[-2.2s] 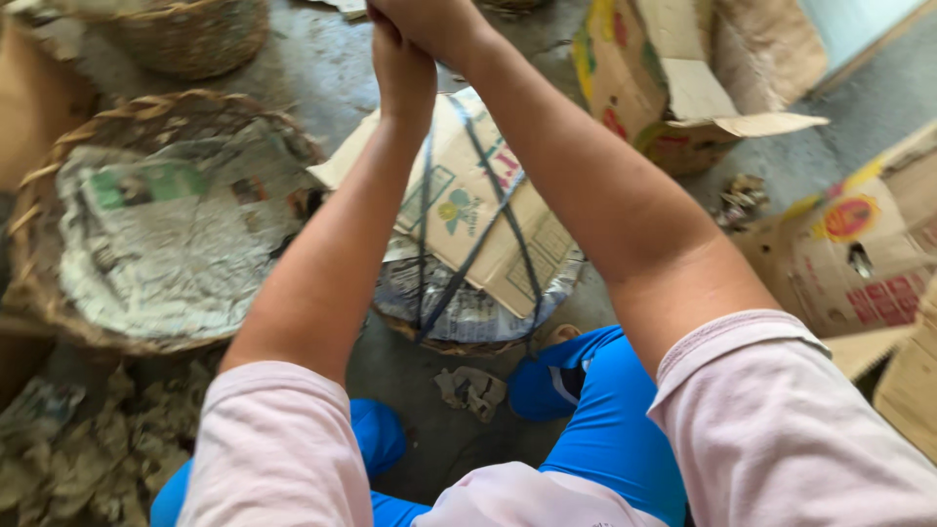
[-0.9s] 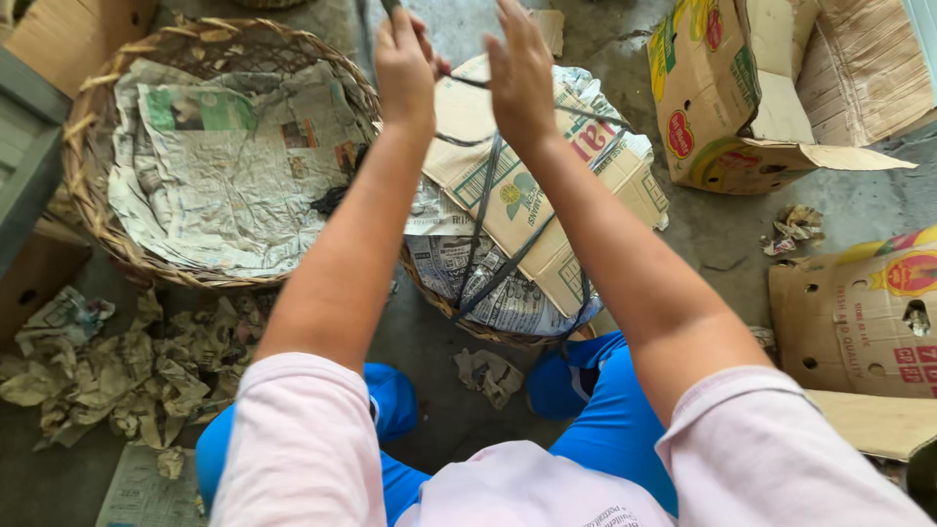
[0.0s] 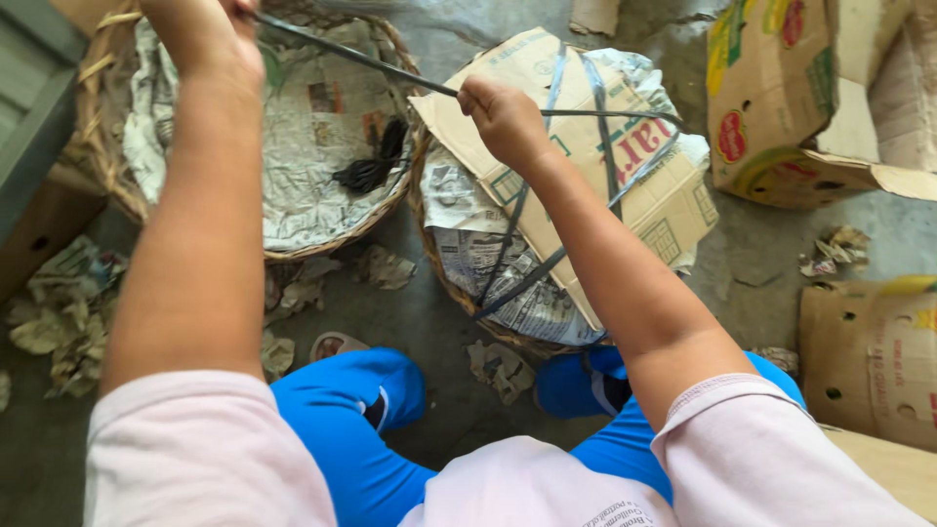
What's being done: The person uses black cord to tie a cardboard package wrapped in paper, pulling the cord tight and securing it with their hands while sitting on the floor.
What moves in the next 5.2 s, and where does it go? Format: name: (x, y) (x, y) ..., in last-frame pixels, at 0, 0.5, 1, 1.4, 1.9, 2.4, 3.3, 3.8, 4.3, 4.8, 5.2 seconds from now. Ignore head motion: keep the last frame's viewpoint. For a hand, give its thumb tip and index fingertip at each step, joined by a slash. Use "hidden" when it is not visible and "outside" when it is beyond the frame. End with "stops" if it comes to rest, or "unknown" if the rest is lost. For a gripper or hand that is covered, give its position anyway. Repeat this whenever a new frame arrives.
wicker basket covered with newspaper and cardboard: (559, 193) (559, 193) (559, 193) (565, 180) (563, 180) (557, 185) (555, 183) (550, 183) (557, 174) stops
black plastic cord: (432, 85) (421, 140) (417, 168) (420, 174) (419, 209) (480, 179) (386, 197) (397, 214) (427, 192) (436, 192) (428, 222)
right hand: (463, 97)/(469, 105) (434, 146)/(433, 151) (436, 166)/(436, 168) (440, 173)/(436, 175) (443, 215)/(440, 217) (437, 222)/(428, 224) (437, 249)/(435, 203) (434, 243)/(425, 206) (443, 231)/(445, 203) (447, 227)/(451, 214) (458, 225)/(448, 225)

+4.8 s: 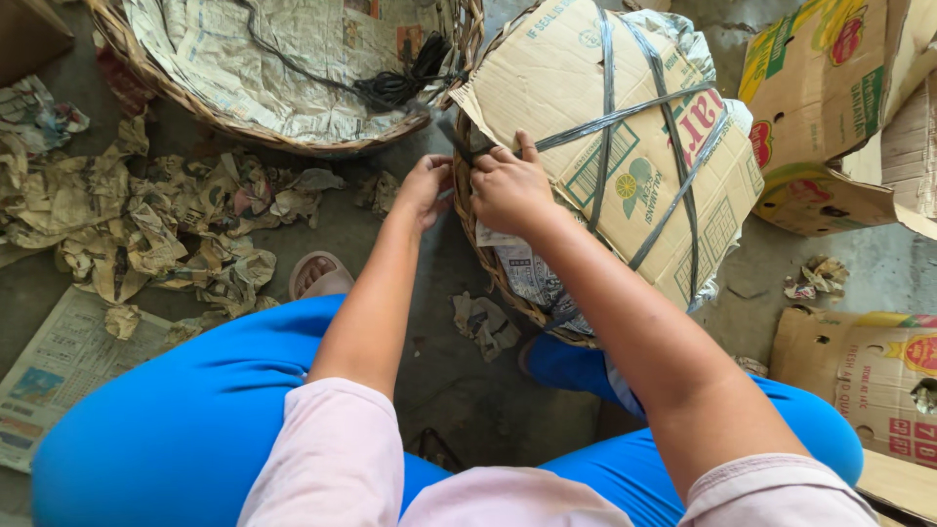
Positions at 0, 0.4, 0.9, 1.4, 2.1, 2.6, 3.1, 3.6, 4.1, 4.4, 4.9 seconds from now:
black plastic cord: (466, 151) (451, 183) (449, 192) (445, 208) (445, 185) (454, 185) (463, 190) (462, 191) stops
left hand: (447, 165)/(452, 160) (469, 196)/(463, 193) (478, 193)/(471, 182) (460, 215)/(462, 203) (463, 213)/(465, 200) (471, 215)/(475, 203) (465, 217)/(468, 208) (468, 224)/(468, 210) (453, 217)/(463, 209) (448, 220)/(459, 212) (455, 215)/(459, 212)
right hand: (476, 195)/(481, 180) (487, 195)/(474, 191) (483, 207)/(478, 200) (478, 235)/(479, 222) (474, 232)/(481, 215) (476, 216)/(475, 210) (479, 216)/(483, 206) (477, 234)/(478, 216) (475, 231)/(477, 221) stops

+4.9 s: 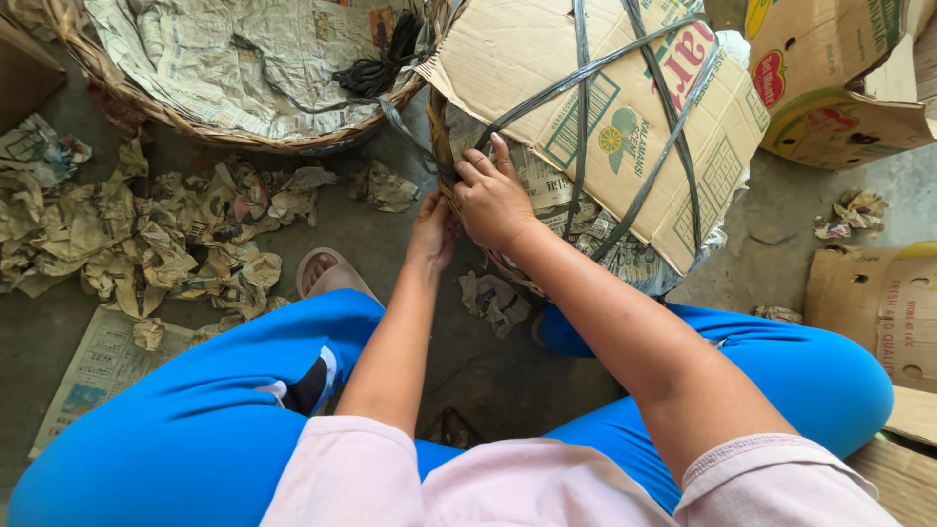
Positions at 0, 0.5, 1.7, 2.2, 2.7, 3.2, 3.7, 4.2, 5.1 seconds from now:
wicker basket covered with newspaper and cardboard: (593, 126) (597, 130) (600, 132) (604, 134) (602, 130) (608, 128) (626, 165) (605, 144) (651, 133)
black plastic cord: (444, 173) (445, 177) (446, 187) (447, 188) (436, 226) (398, 216) (454, 118) (562, 127) (835, 144)
left hand: (447, 195)/(451, 191) (448, 200)/(452, 190) (429, 204)/(436, 198) (448, 208)/(448, 199) (392, 239)/(412, 245) (318, 213)/(357, 217) (455, 170)/(449, 168) (537, 168)/(541, 153) outside/(914, 23)
right hand: (463, 201)/(466, 193) (465, 203)/(467, 198) (467, 191)/(463, 192) (470, 186)/(464, 184) (465, 189)/(457, 178) (435, 224)/(432, 215) (490, 51)/(483, 64) (449, 219)/(450, 194) (786, 81)/(750, 92)

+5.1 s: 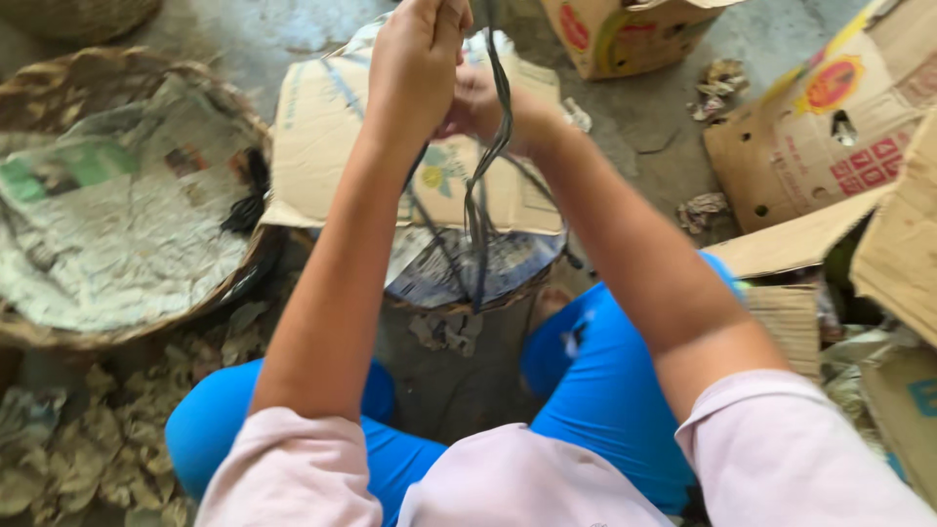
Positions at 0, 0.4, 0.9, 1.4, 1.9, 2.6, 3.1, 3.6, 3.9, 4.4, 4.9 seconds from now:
wicker basket covered with newspaper and cardboard: (422, 161) (399, 159) stops
black plastic cord: (498, 110) (529, 51) (522, 113) (522, 110) (523, 122) (523, 106) (505, 109) (506, 105) (508, 104) (486, 150) (484, 157)
left hand: outside/(457, 20) (522, 28)/(530, 31) (507, 106)/(505, 107) (509, 107)/(502, 113) (517, 121)/(517, 118) (518, 112)/(525, 88) (518, 129)/(505, 135) (512, 115)/(505, 119) (502, 117)/(497, 122) stops
right hand: (439, 90)/(429, 108) (518, 40)/(509, 56) (529, 102)/(524, 113) (519, 104)/(517, 111) (524, 121)/(527, 135) (525, 88)/(523, 101) (502, 98)/(497, 105) (503, 97)/(498, 103) (514, 104)/(505, 107) (508, 129)/(498, 126) (504, 131)/(494, 128)

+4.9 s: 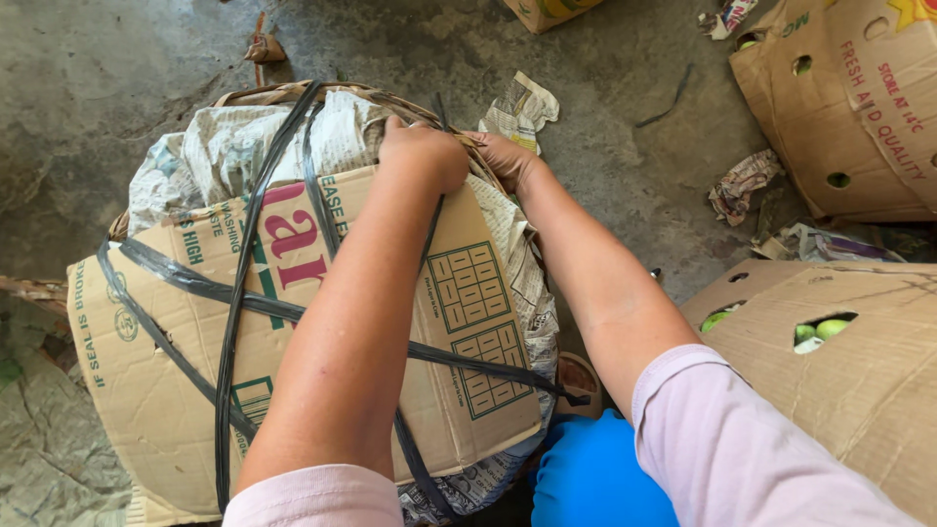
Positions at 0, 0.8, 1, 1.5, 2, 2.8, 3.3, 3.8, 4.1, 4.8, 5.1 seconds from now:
wicker basket covered with newspaper and cardboard: (322, 305) (322, 305) (322, 305) (322, 305) (322, 305) (322, 305) (329, 304) (316, 324) (317, 323) (334, 406) (306, 449)
black plastic cord: (438, 208) (440, 213) (440, 209) (466, 144) (453, 125) (435, 187) (476, 140) (471, 159) (498, 176) (495, 372) (474, 447)
left hand: (445, 168)/(444, 160) (457, 155)/(447, 157) (452, 166)/(450, 159) (466, 150)/(452, 156) (462, 113)/(463, 112) (361, 371)/(365, 349) (393, 409)/(338, 384) (394, 413)/(345, 382) (374, 436)/(334, 403) (237, 482)/(237, 432) outside
right hand: (453, 149)/(438, 144) (457, 141)/(443, 140) (456, 148)/(442, 143) (456, 145)/(444, 140) (477, 136)/(460, 139) (452, 79)/(453, 85) (445, 48)/(452, 50) (448, 41)/(456, 43) (498, 66)/(504, 66) (562, 384)/(568, 365) (534, 452)/(539, 448)

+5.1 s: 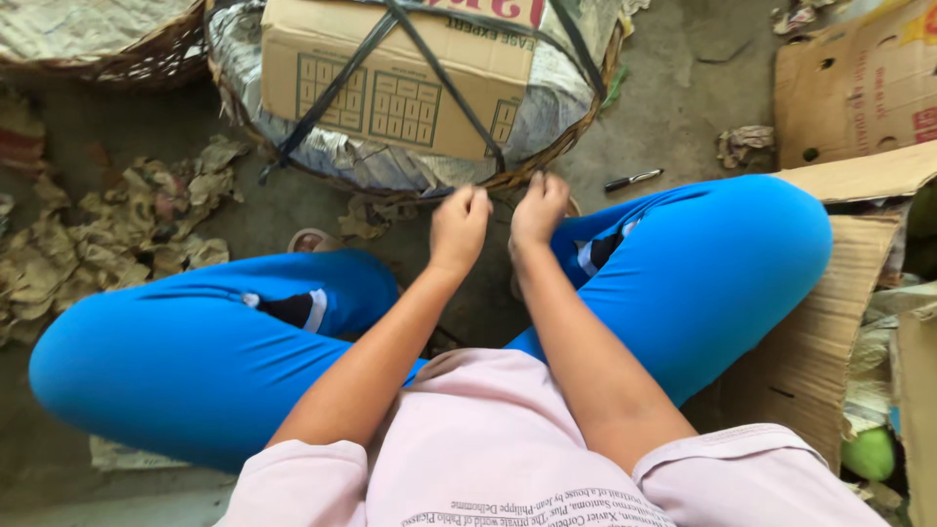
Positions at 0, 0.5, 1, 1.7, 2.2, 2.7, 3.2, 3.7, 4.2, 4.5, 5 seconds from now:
wicker basket covered with newspaper and cardboard: (417, 44) (417, 38) (426, 23) (418, 69) stops
black plastic cord: (495, 154) (496, 172) (471, 176) (438, 207) (441, 212) (445, 205) (430, 191) (438, 200) stops
left hand: (484, 191)/(483, 203) (501, 190)/(510, 185) (459, 211)/(479, 214) (448, 229)/(446, 222) (428, 221)/(437, 221) (429, 227)/(439, 239) (435, 198)/(443, 211) (425, 206)/(420, 195) (448, 225)/(431, 211) (443, 228)/(437, 215) (441, 223)/(442, 216)
right hand: (533, 176)/(533, 184) (519, 180)/(510, 185) (454, 217)/(452, 216) (448, 212)/(447, 208) (450, 241)/(440, 226) (448, 247)/(448, 247) (447, 227)/(437, 229) (449, 204)/(446, 207) stops

